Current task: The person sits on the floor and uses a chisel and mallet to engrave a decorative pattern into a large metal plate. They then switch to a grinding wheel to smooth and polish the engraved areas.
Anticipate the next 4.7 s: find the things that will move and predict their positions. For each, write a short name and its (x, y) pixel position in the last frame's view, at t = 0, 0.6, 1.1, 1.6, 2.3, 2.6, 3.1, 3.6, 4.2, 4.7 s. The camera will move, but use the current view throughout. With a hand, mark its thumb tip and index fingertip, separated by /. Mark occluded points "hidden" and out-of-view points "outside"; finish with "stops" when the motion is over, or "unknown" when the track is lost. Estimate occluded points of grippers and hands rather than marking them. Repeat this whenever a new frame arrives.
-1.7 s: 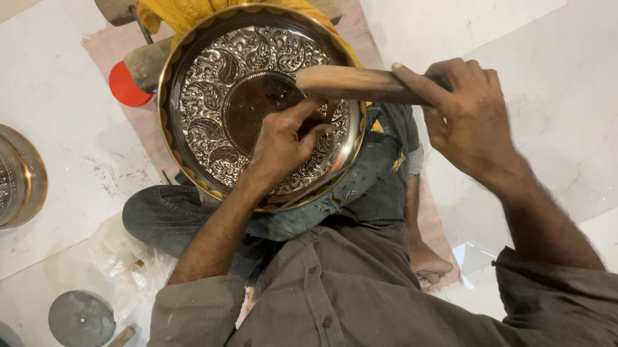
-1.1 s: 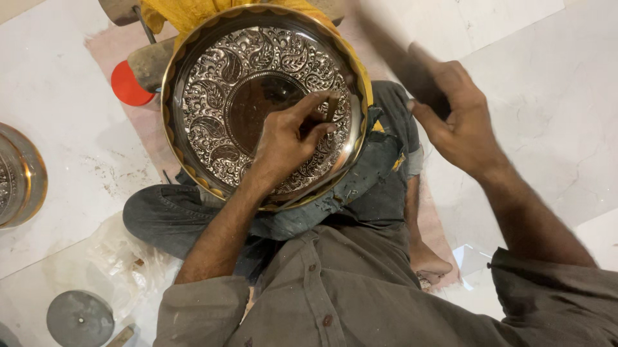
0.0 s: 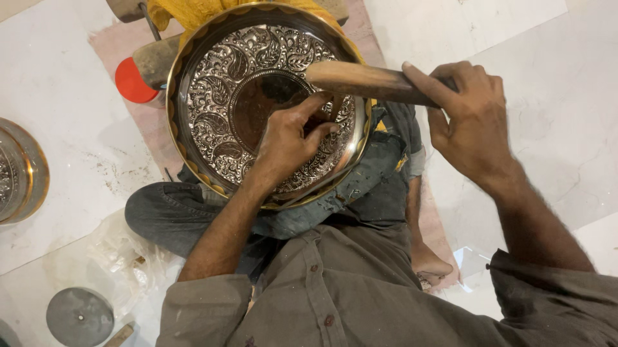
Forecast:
small metal chisel: (336, 108) (334, 111) (335, 110) (317, 108) (328, 119) (333, 118) (335, 117) (337, 117) stops
wooden stick mallet: (384, 84) (427, 54) (380, 87) (407, 78) (374, 75) (377, 93) (391, 73) (447, 54) (397, 104) (399, 106)
left hand: (335, 127)/(334, 92) (333, 131)/(338, 94) (335, 128)/(337, 93) (323, 125)/(318, 93) (331, 132)/(331, 102) (331, 132)/(334, 102) (335, 135)/(340, 104) (334, 133)/(340, 100) (335, 135)/(343, 102) (336, 135)/(348, 104)
right hand: (422, 107)/(407, 70) (427, 102)/(445, 49) (420, 108)/(411, 65) (428, 119)/(432, 72) (407, 104)/(400, 62) (412, 110)/(389, 68) (415, 107)/(418, 58) (419, 113)/(422, 66) (428, 121)/(422, 83) (427, 124)/(423, 86)

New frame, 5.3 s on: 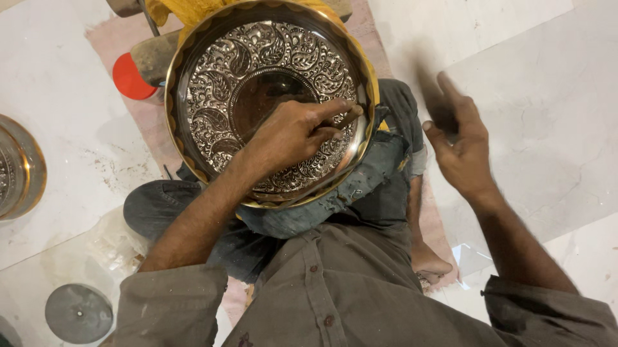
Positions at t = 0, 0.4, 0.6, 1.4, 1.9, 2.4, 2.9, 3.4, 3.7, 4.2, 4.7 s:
small metal chisel: (349, 118) (347, 121) (351, 120) (357, 137) (357, 142) (360, 139) (362, 141) (363, 141) (363, 140) (359, 131) (331, 125)
wooden stick mallet: (436, 94) (407, 113) (443, 109) (417, 143) (407, 151) (410, 153) (443, 169) (481, 165) (465, 154) (406, 149) (411, 118)
left hand: (339, 136)/(355, 104) (340, 134)/(351, 112) (341, 136)/(360, 109) (341, 148)/(369, 133) (344, 150)/(372, 132) (345, 147)/(372, 132) (346, 149)/(374, 135) (346, 148)/(377, 137) (346, 150)/(376, 136) (345, 145)/(368, 127) (330, 140)/(336, 113)
right hand: (428, 129)/(437, 85) (431, 132)/(430, 98) (430, 134)/(447, 100) (414, 178)/(428, 139) (423, 180)/(439, 148) (420, 182)/(432, 151) (425, 178)/(453, 150) (425, 177)/(443, 160) (423, 179)/(445, 155) (415, 185)/(428, 147) (419, 155)/(430, 113)

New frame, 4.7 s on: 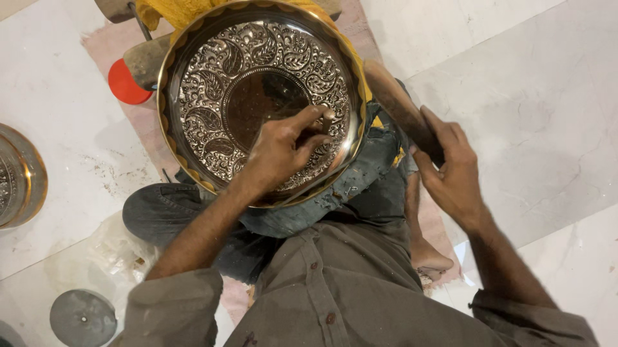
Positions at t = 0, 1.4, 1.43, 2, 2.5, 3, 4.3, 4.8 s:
small metal chisel: (325, 123) (330, 123) (330, 124) (331, 126) (334, 126) (338, 124) (301, 118) (296, 116)
wooden stick mallet: (406, 114) (438, 66) (396, 101) (401, 105) (403, 109) (406, 111) (398, 129) (407, 128)
left hand: (325, 138)/(330, 112) (326, 138)/(332, 107) (327, 138)/(332, 108) (326, 139)/(332, 112) (329, 140)/(339, 111) (333, 142)/(346, 116) (309, 135)/(307, 100) (301, 129)/(295, 100)
right hand: (415, 151)/(424, 108) (425, 113)/(430, 73) (428, 111)/(426, 74) (431, 121)/(419, 84) (435, 124)/(424, 87) (427, 129)/(425, 93) (407, 163)/(414, 123) (406, 161)/(418, 133)

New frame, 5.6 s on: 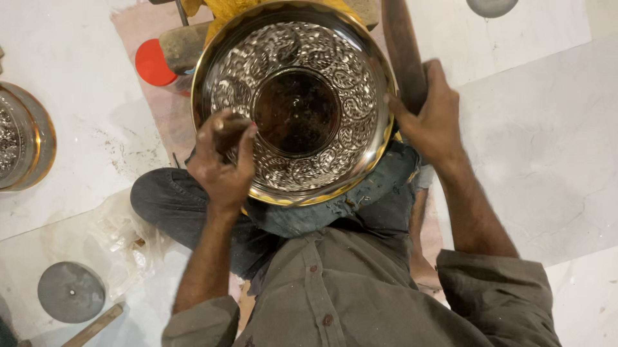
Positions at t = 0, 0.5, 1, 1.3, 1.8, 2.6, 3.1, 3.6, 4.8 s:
small metal chisel: (235, 124) (216, 75) (274, 153) (276, 155) (274, 152) (276, 154) (277, 154) (278, 154) (283, 154)
wooden stick mallet: (405, 56) (366, 122) (339, 108) (341, 95) (256, 58) (291, 110) (305, 107) (303, 110) (306, 115)
left hand: (248, 122)/(229, 107) (239, 85)/(216, 65) (288, 161)/(270, 145) (289, 159)/(271, 145) (286, 160)/(268, 145) (284, 161)/(270, 144) (286, 161)/(268, 141) (285, 163)/(272, 140) (290, 163)/(279, 142)
right hand: (387, 96)/(414, 80) (375, 159)/(391, 137) (379, 126)/(369, 89) (367, 94)/(339, 73) (304, 95)/(297, 67) (326, 100)/(315, 88) (348, 92)/(323, 80) (344, 97)/(324, 87) (347, 104)/(334, 97)

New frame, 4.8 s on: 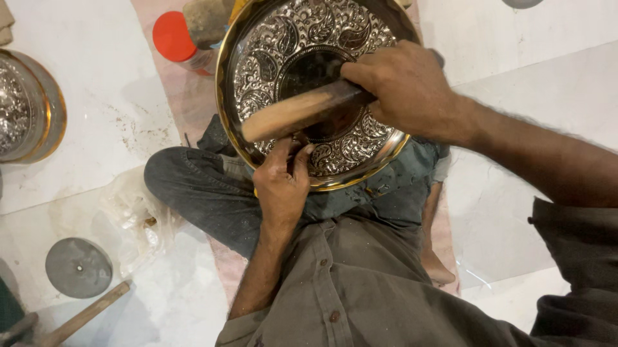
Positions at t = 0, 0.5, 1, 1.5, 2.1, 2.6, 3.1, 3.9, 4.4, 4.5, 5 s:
small metal chisel: (300, 139) (302, 139) (302, 137) (304, 141) (284, 133) (289, 144) (285, 150) (281, 148) (277, 149) (278, 148) (281, 105)
wooden stick mallet: (326, 99) (319, 102) (324, 101) (353, 104) (531, 42) outside (508, 92) (516, 116) stops
grey grinding wheel: (522, 2) (522, 2) (522, 2) (522, 2) (522, 2) outside (489, 54) (468, 76) (468, 91) (501, 74) (309, 81)
left hand: (307, 148)/(297, 126) (307, 148)/(297, 130) (302, 151)/(298, 124) (302, 151)/(296, 128) (297, 141)/(280, 116) (299, 146)/(283, 127) (296, 149)/(281, 130) (297, 150)/(279, 135) (293, 148)/(276, 136) (294, 147)/(278, 135) (305, 119)/(291, 98)
right hand: (368, 91)/(356, 83) (367, 101)/(352, 89) (375, 102)/(361, 82) (386, 92)/(371, 78) (474, 83)/(497, 84) (519, 5)/outside (471, 120)/(507, 108) (431, 91)/(493, 53) (463, 75)/(483, 65) (513, 59)/(530, 53) (330, 59)/(342, 31)

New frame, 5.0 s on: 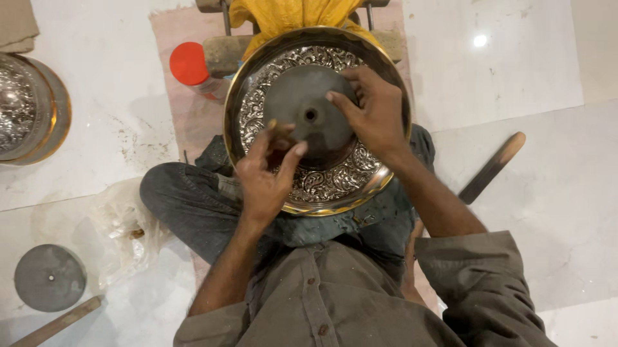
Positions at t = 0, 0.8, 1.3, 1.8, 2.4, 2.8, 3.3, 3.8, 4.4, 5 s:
small metal chisel: (281, 133) (355, 118) (353, 124) (343, 122) (334, 115) (337, 120) (351, 145) (333, 104) (350, 144) (330, 103)
left hand: (301, 147)/(291, 128) (323, 120)/(322, 85) (322, 150)/(324, 94) (322, 166)/(318, 97) (321, 171)/(319, 97) (320, 171)/(317, 97) (320, 167)/(317, 93) stops
right hand: (329, 97)/(341, 74) (359, 112)/(362, 109) (356, 136)/(351, 112) (346, 131)/(345, 115) (342, 131)/(339, 117) (343, 136)/(341, 121) (346, 138)/(344, 121) (340, 123)/(339, 110) (344, 134)/(343, 119) (337, 125)/(335, 110)

